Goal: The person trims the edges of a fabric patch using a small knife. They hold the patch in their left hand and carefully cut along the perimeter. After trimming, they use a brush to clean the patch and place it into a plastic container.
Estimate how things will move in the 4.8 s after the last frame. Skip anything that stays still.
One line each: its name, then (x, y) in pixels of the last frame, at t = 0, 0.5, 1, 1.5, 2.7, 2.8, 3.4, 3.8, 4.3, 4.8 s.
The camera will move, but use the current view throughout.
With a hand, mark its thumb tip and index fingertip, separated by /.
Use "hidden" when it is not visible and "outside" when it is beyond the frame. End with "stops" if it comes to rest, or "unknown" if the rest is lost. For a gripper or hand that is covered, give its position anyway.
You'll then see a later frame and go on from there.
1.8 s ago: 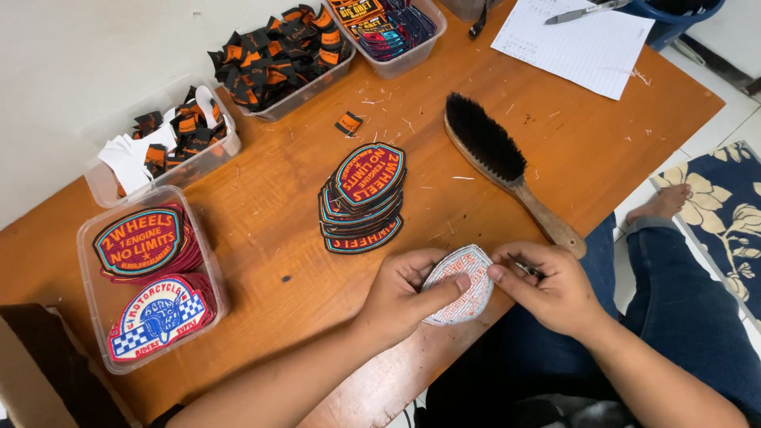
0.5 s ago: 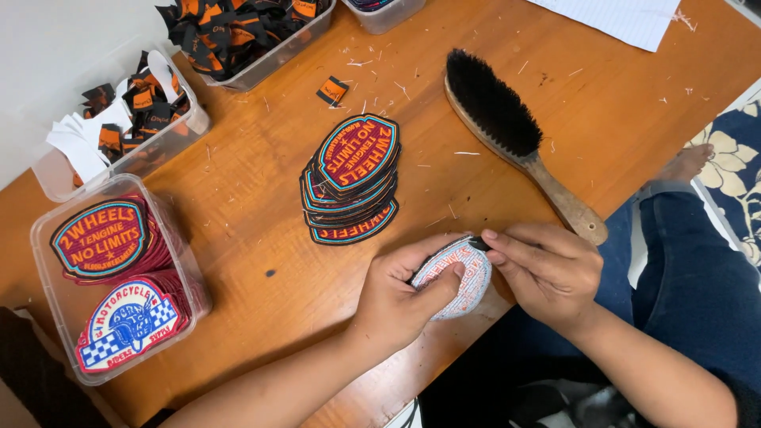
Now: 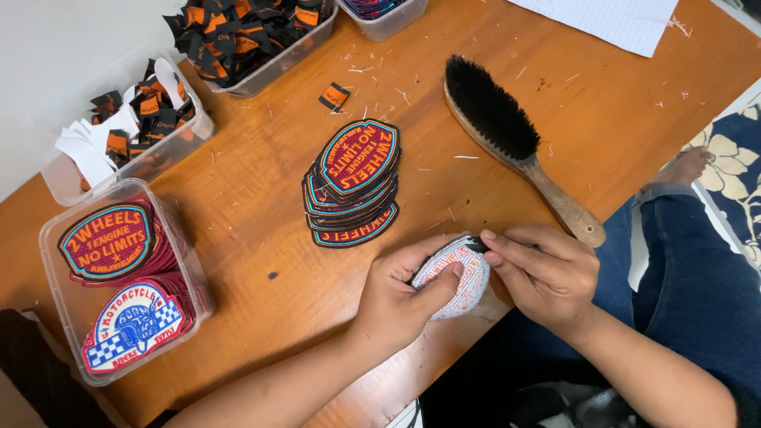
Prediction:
right hand: (491, 251)/(489, 237) (488, 251)/(485, 236) (485, 249)/(485, 238) (498, 250)/(500, 239) (482, 254)/(480, 248) (483, 253)/(480, 246) (481, 258)/(478, 250) stops

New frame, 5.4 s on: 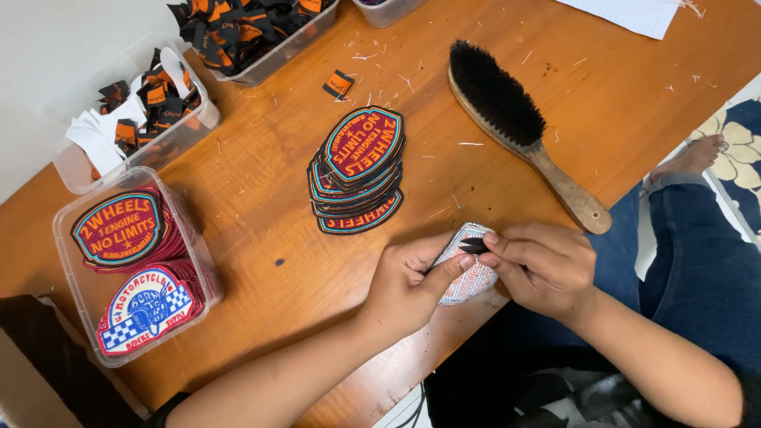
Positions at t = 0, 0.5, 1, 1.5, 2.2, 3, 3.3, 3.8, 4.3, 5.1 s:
small black thread snips: (480, 246) (478, 248) (512, 240) (505, 244) (511, 236) (506, 242) (506, 244) (496, 247) stops
right hand: (480, 246)/(483, 241) (481, 248)/(483, 255) (505, 236)/(507, 233) (499, 241)/(503, 234) (502, 232)/(510, 229) (497, 240)/(504, 235) (500, 241)/(504, 236) (496, 249)/(500, 241) stops

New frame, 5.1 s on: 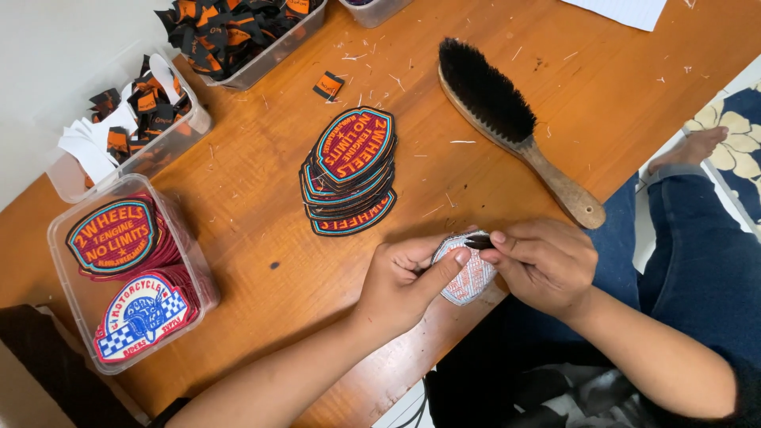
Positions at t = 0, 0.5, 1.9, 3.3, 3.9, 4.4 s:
left hand: (466, 255)/(472, 232) (462, 251)/(475, 238) (463, 256)/(470, 233) (454, 242)/(478, 241) (458, 248)/(480, 246) (462, 251)/(482, 242)

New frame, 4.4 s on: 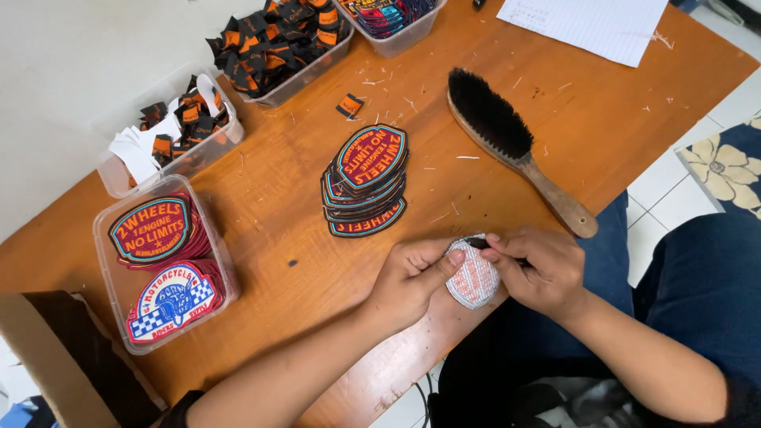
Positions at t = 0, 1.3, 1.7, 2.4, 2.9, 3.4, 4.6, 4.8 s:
embroidered patch with white backing: (472, 272) (469, 272) (469, 273) (477, 281) (478, 290) (481, 266) (467, 257) (468, 257)
small black thread snips: (490, 247) (490, 254) (493, 251) (522, 240) (517, 235) (532, 220) (493, 248) (492, 246)
left hand: (466, 250)/(483, 243) (460, 247)/(473, 243) (459, 249)/(472, 247) (473, 261)/(481, 256) (487, 278)/(483, 258) (491, 282)/(482, 249) (479, 257)/(481, 234) (477, 256)/(480, 234)
right hand: (485, 245)/(490, 244) (481, 248)/(486, 256) (482, 244)/(491, 258) (492, 247)/(502, 219) (473, 247)/(480, 243) (505, 224)/(506, 234) (484, 245)/(479, 227) (485, 245)/(479, 228)

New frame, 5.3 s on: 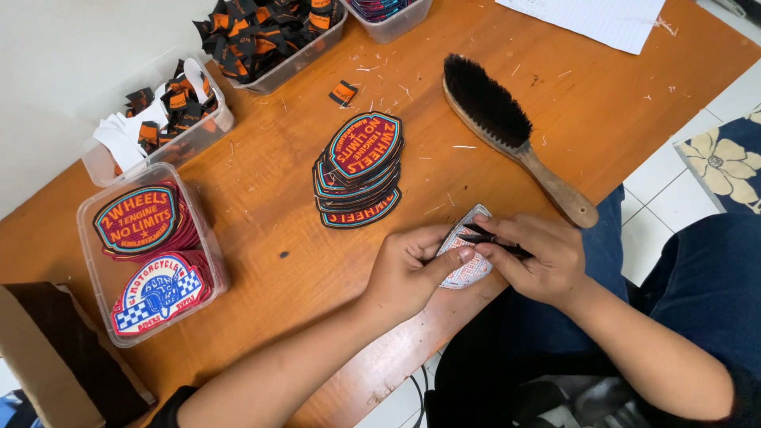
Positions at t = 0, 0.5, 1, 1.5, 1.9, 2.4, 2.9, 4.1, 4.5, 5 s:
embroidered patch with white backing: (465, 248) (465, 248) (466, 249) (464, 250) (466, 249) (470, 238) (467, 234) (467, 233) (465, 228) (462, 225)
small black thread snips: (490, 239) (487, 242) (487, 246) (483, 244) (520, 217) (522, 218) (495, 238) (506, 232) (514, 221) (510, 223)
left hand: (480, 252)/(482, 234) (468, 250)/(470, 243) (470, 252)/(468, 249) (469, 250)/(467, 246) (475, 248)/(476, 238) (466, 254)/(468, 224) (463, 247)/(459, 222) (463, 245)/(461, 218) (457, 238)/(454, 213) (454, 236)/(452, 211)
right hand: (478, 239)/(477, 217) (480, 238)/(473, 235) (476, 244)/(472, 236) (475, 243)/(469, 242) (492, 229)/(496, 207) (501, 217)/(501, 198) (487, 238)/(488, 221) (494, 229)/(499, 213) (503, 218)/(511, 201) (499, 220)/(505, 206)

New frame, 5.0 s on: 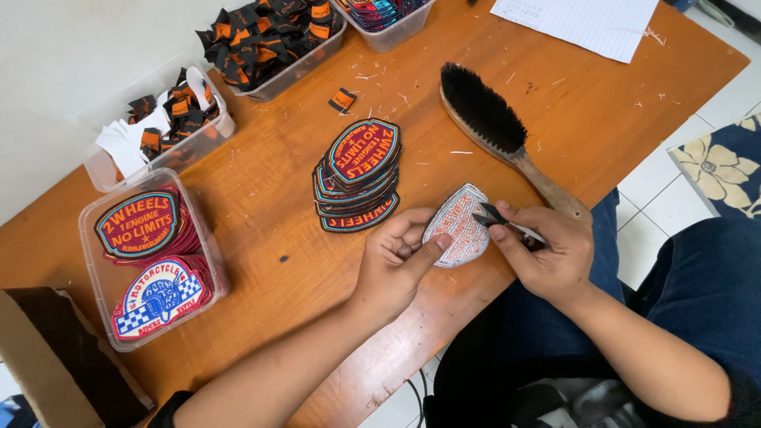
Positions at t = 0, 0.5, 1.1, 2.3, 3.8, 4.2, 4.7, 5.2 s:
embroidered patch with white backing: (458, 227) (470, 235) (465, 231) (468, 234) (438, 246) (440, 249) (444, 251) (462, 235)
small black thread snips: (505, 225) (507, 234) (503, 234) (541, 218) (496, 227) (505, 227) (485, 233) (518, 213)
left hand: (451, 237)/(449, 213) (470, 253)/(476, 220) (463, 243)/(468, 211) (459, 245)/(462, 207) (445, 250)/(446, 224) (451, 251)/(448, 238) (462, 255)/(458, 246) (461, 258)/(461, 237)
right hand: (494, 222)/(500, 208) (494, 229)/(498, 216) (493, 230)/(493, 218) (533, 218)/(520, 198) (487, 229)/(488, 212) (498, 225)/(487, 213) (471, 236)/(472, 214) (488, 218)/(494, 220)

